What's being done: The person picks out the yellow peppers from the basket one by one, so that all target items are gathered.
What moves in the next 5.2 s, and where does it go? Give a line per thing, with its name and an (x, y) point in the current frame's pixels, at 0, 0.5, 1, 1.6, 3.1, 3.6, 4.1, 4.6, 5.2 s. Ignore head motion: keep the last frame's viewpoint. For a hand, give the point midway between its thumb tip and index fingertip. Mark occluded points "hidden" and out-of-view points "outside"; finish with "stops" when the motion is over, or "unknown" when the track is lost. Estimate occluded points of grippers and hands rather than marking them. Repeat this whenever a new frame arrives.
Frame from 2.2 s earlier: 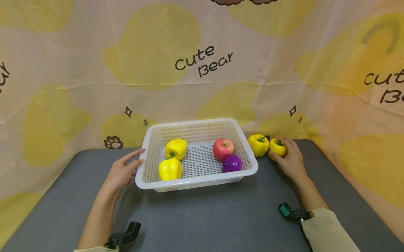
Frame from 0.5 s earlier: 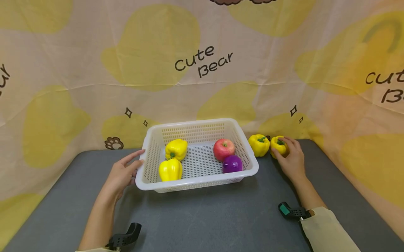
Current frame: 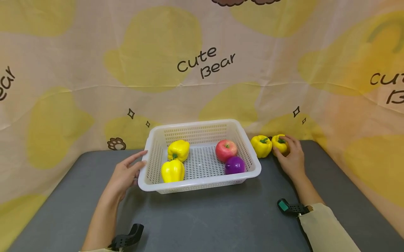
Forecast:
right hand: (276, 144) (275, 144) (274, 145) (276, 143) (246, 126) (198, 129) (164, 139) (162, 149) (161, 163)

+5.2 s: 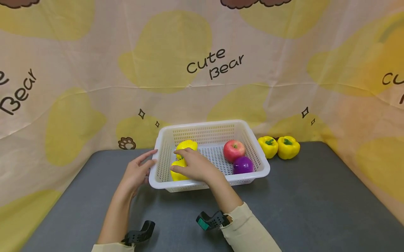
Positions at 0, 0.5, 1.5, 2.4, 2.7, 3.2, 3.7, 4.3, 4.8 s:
yellow bell pepper: (179, 171) (179, 171) (177, 170) (177, 169) (176, 167) (177, 162) (221, 148) (272, 137) (288, 134)
right hand: (170, 161) (170, 164) (172, 168) (169, 168) (169, 165) (170, 157) (215, 142) (271, 133) (287, 128)

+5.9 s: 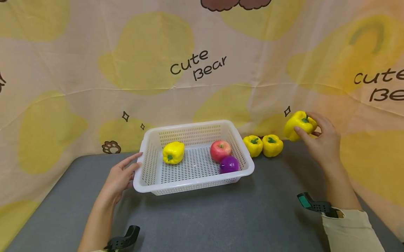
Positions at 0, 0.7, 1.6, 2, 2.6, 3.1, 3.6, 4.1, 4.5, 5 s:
yellow bell pepper: (300, 127) (297, 136) (291, 144) stops
right hand: (298, 120) (297, 130) (291, 140) (290, 140) (291, 140) (292, 140) (299, 135) (295, 124) (290, 121) (276, 121)

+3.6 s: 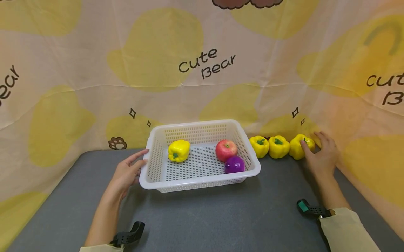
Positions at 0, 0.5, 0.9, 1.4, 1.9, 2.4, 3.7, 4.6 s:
right hand: (306, 137) (304, 126) (299, 123) (285, 122) (259, 124) (213, 122) (172, 152) (172, 157)

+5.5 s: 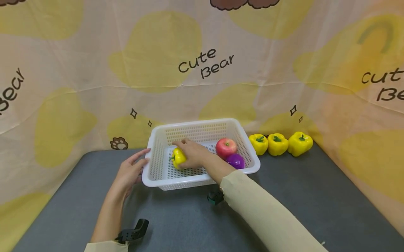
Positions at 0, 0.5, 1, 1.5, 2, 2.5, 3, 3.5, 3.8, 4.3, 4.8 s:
yellow bell pepper: (180, 157) (181, 159) (181, 158) (182, 156) (184, 149) (208, 142) (250, 138) (283, 141) (284, 142) (281, 150) (276, 157)
right hand: (172, 156) (172, 160) (171, 159) (172, 156) (175, 150) (200, 144) (245, 138) (280, 139) (283, 139) (277, 146) (272, 153)

